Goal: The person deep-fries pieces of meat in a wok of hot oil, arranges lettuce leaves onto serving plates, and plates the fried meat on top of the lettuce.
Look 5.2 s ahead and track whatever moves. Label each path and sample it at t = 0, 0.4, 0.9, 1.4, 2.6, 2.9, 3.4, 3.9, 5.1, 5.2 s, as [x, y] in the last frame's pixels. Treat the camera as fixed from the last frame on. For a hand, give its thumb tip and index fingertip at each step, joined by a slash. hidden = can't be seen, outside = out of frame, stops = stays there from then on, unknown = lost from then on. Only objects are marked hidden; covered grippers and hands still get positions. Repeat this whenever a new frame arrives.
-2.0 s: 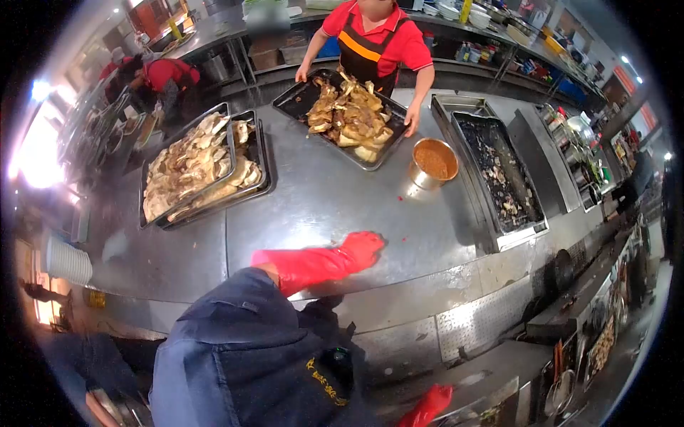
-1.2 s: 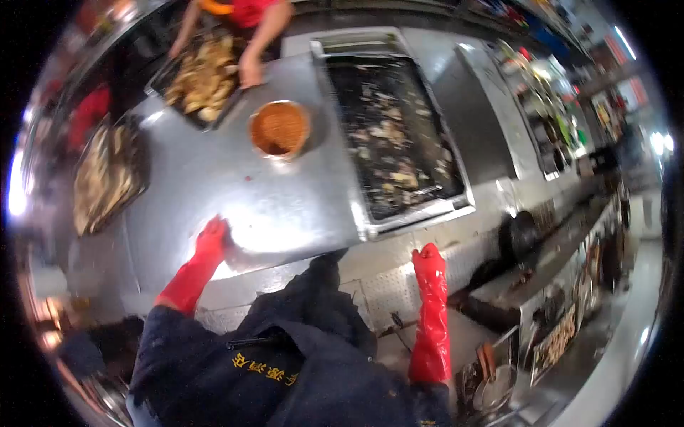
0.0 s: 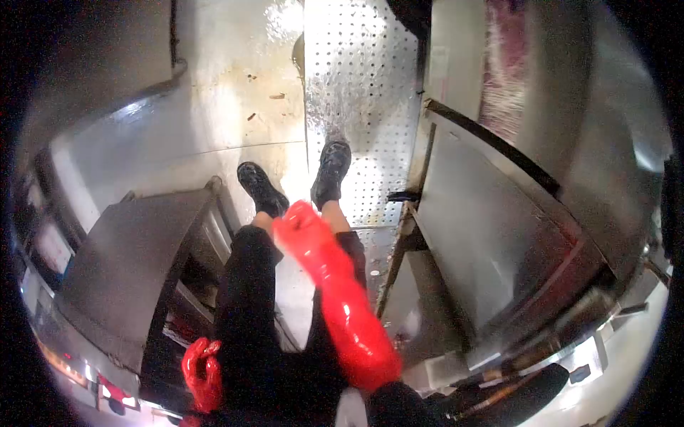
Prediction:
left hand: [211, 363]/[201, 346] [181, 351]/[169, 333] [106, 419]/outside [78, 363]/[88, 359] [74, 318]/[78, 315] [71, 314]/[74, 311] [89, 323]/[90, 324] [98, 338]/[99, 337] [137, 371]/[137, 368] [139, 372]/[139, 369]
right hand: [278, 221]/[292, 225] [214, 235]/[228, 233] unknown

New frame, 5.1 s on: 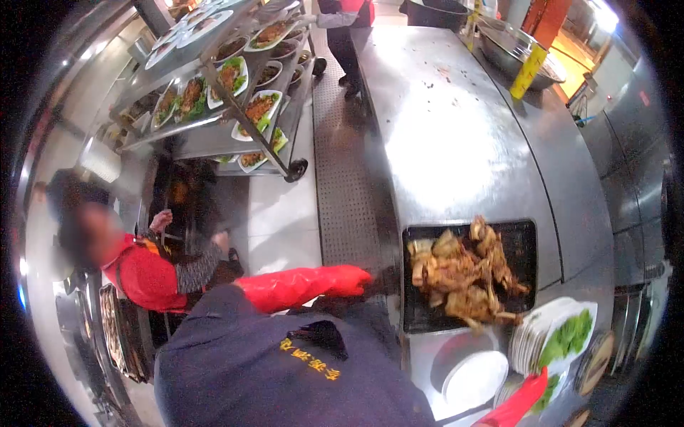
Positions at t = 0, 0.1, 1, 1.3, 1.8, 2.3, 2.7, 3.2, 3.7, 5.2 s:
white rectangular plate lined with lettuce: [563, 338] [563, 338] [569, 319] [572, 320] [579, 310] [574, 291] [552, 253] [436, 142] [450, 138] [450, 138]
fried meat on the bone: hidden hidden hidden hidden hidden [474, 262] [474, 262] [474, 262] [487, 259] [445, 146]
left hand: [360, 291]/[368, 284] [370, 268]/[378, 263] [522, 258]/[524, 260] [555, 318]/[550, 310] [562, 303]/[561, 300] [560, 255]/[553, 259] [531, 224]/[532, 229] [405, 134]/[401, 130] [495, 236]/[507, 228] [451, 129]/[458, 125]
right hand: [554, 359]/[549, 358] [557, 347]/[551, 347] [534, 351]/[531, 358] [537, 352]/[533, 362] [548, 344]/[543, 345] [545, 307]/[542, 308] [496, 301]/[498, 304] [501, 268]/[513, 247] [516, 253]/[519, 242] [440, 138]/[450, 138]

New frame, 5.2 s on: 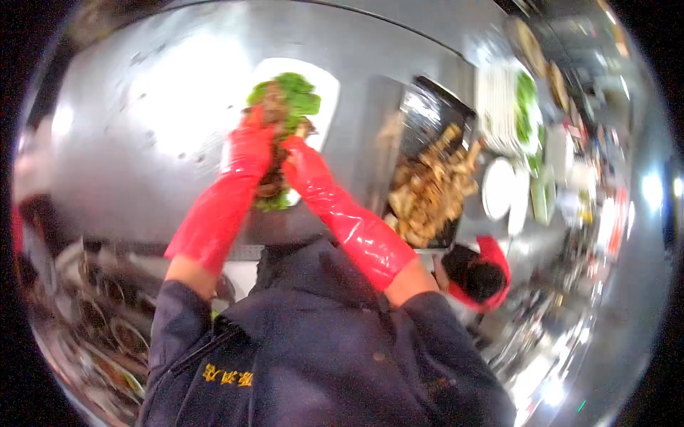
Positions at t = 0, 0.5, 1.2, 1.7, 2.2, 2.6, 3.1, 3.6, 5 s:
white rectangular plate lined with lettuce: [283, 133] [252, 102] [228, 79] stops
white rectangular plate lined with lettuce: [524, 107] [524, 107] [520, 105] [521, 107] [523, 105] [361, 125] [312, 136] stops
fried meat on the bone: [276, 133] [242, 98] [216, 81] [219, 88] stops
fried meat on the bone: [419, 203] [419, 203] [419, 203] [419, 203] [419, 203] [419, 203] [419, 203] [432, 194] [310, 143]
left hand: [274, 132]/[264, 112] [249, 114]/[252, 98] [240, 122]/[231, 101] [299, 154]/[291, 136] [344, 179]/[334, 161] [346, 156]/[338, 139] [380, 185]/[382, 165] [422, 203]/[414, 179] [317, 143]/[297, 130]
right hand: [291, 163]/[292, 144] [485, 161]/[488, 161] [527, 142]/[525, 144] [521, 155]/[523, 145] [521, 141]/[520, 136] [382, 198]/[385, 184] [436, 216]/[447, 212] [426, 209]/[430, 204] [322, 149]/[322, 140]

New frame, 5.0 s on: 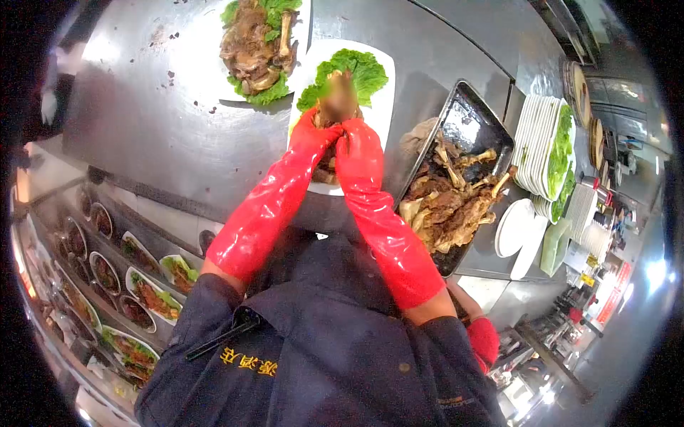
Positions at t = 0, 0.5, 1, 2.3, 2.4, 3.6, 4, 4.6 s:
white rectangular plate lined with lettuce: [342, 115] [342, 115] [341, 117] [259, 74] stops
white rectangular plate lined with lettuce: [559, 149] [559, 149] [559, 149] [550, 159] [550, 159] [553, 141] [490, 146] [332, 145]
fried meat on the bone: [336, 123] [347, 119] [252, 74] stops
fried leg bone with scraps of meat: [447, 162] [447, 162] [458, 136] [289, 70] stops
left hand: [344, 126]/[326, 107] [353, 118]/[352, 91] [316, 134]/[307, 111] [382, 131]/[375, 115] [392, 138]/[385, 121] [385, 200]/[378, 183] [440, 186]/[432, 159] [289, 172]/[272, 153]
right hand: [347, 133]/[350, 123] [393, 134]/[398, 118] [456, 154]/[473, 140] [549, 185]/[547, 193] [548, 183]/[548, 192] [554, 175]/[550, 169] [508, 201]/[505, 190] [374, 213]/[367, 207]

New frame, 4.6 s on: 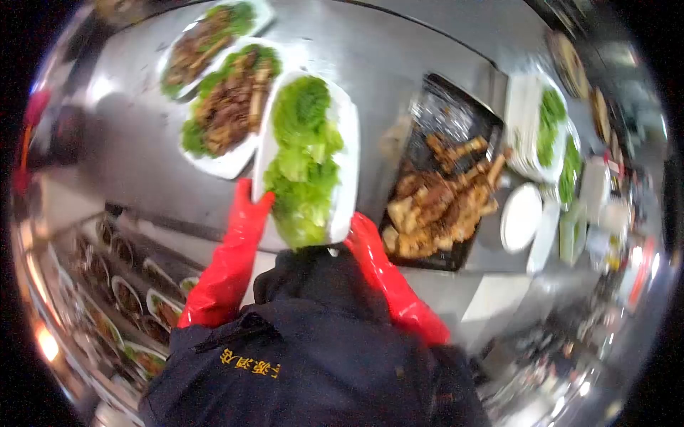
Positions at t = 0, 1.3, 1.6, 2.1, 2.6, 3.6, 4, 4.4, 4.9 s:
white rectangular plate lined with lettuce: [232, 107] [232, 107] [232, 107] [232, 107] [232, 107] [207, 51] [190, 34] stops
white rectangular plate lined with lettuce: [307, 160] [340, 48] [347, 44] stops
fried meat on the bone: [227, 105] [227, 105] [227, 105] [227, 105] [227, 105] [206, 52] [194, 42] [183, 34] [183, 34]
large fried leg of meat: [468, 208] [468, 208] [468, 208] [468, 208] [468, 208] [468, 208] [468, 208] [469, 201] [480, 192]
green lettuce leaf: hidden [306, 181] [304, 182] [304, 205] [313, 198] stops
left hand: [266, 191]/[251, 175] [279, 180]/[280, 178] [282, 193]/[279, 182] [284, 194]/[283, 182] [361, 155]/[357, 135] [211, 103]/[210, 97] [417, 198]/[426, 179] [457, 216]/[435, 205] [481, 201]/[461, 194]
right hand: [355, 220]/[351, 215] [365, 69]/[365, 74] [331, 144]/[340, 132] [308, 229]/[310, 208] [469, 213]/[474, 202] [460, 247]/[473, 238] [460, 218]/[471, 220] [461, 224]/[466, 219] [481, 210]/[483, 210]

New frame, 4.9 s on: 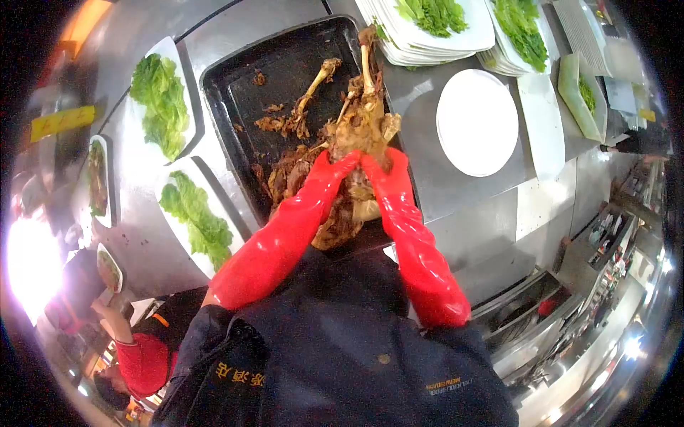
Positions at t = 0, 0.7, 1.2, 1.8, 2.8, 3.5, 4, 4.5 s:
large fried leg of meat: [359, 137] [206, 223] [199, 217] stops
fried meat on the bone: hidden [298, 180] [298, 180] [307, 183] [314, 200] [140, 111] [153, 96] [148, 117]
fried leg bone with scraps of meat: [311, 94] [311, 94] [311, 94] [311, 94] [311, 94] [311, 94] [311, 94] [300, 104]
left hand: [355, 152]/[343, 150] [209, 243]/[209, 229] [202, 230]/[194, 226] [305, 218]/[283, 177] [310, 216]/[314, 185] [157, 125]/[147, 117] [159, 108]/[157, 102] [196, 141]/[185, 125]
right hand: [371, 158]/[391, 149] [195, 209]/[199, 198] [200, 234]/[196, 223] [332, 190]/[313, 157] [335, 184]/[310, 178] [167, 109]/[157, 108] [330, 109]/[325, 92] [316, 91]/[302, 83]

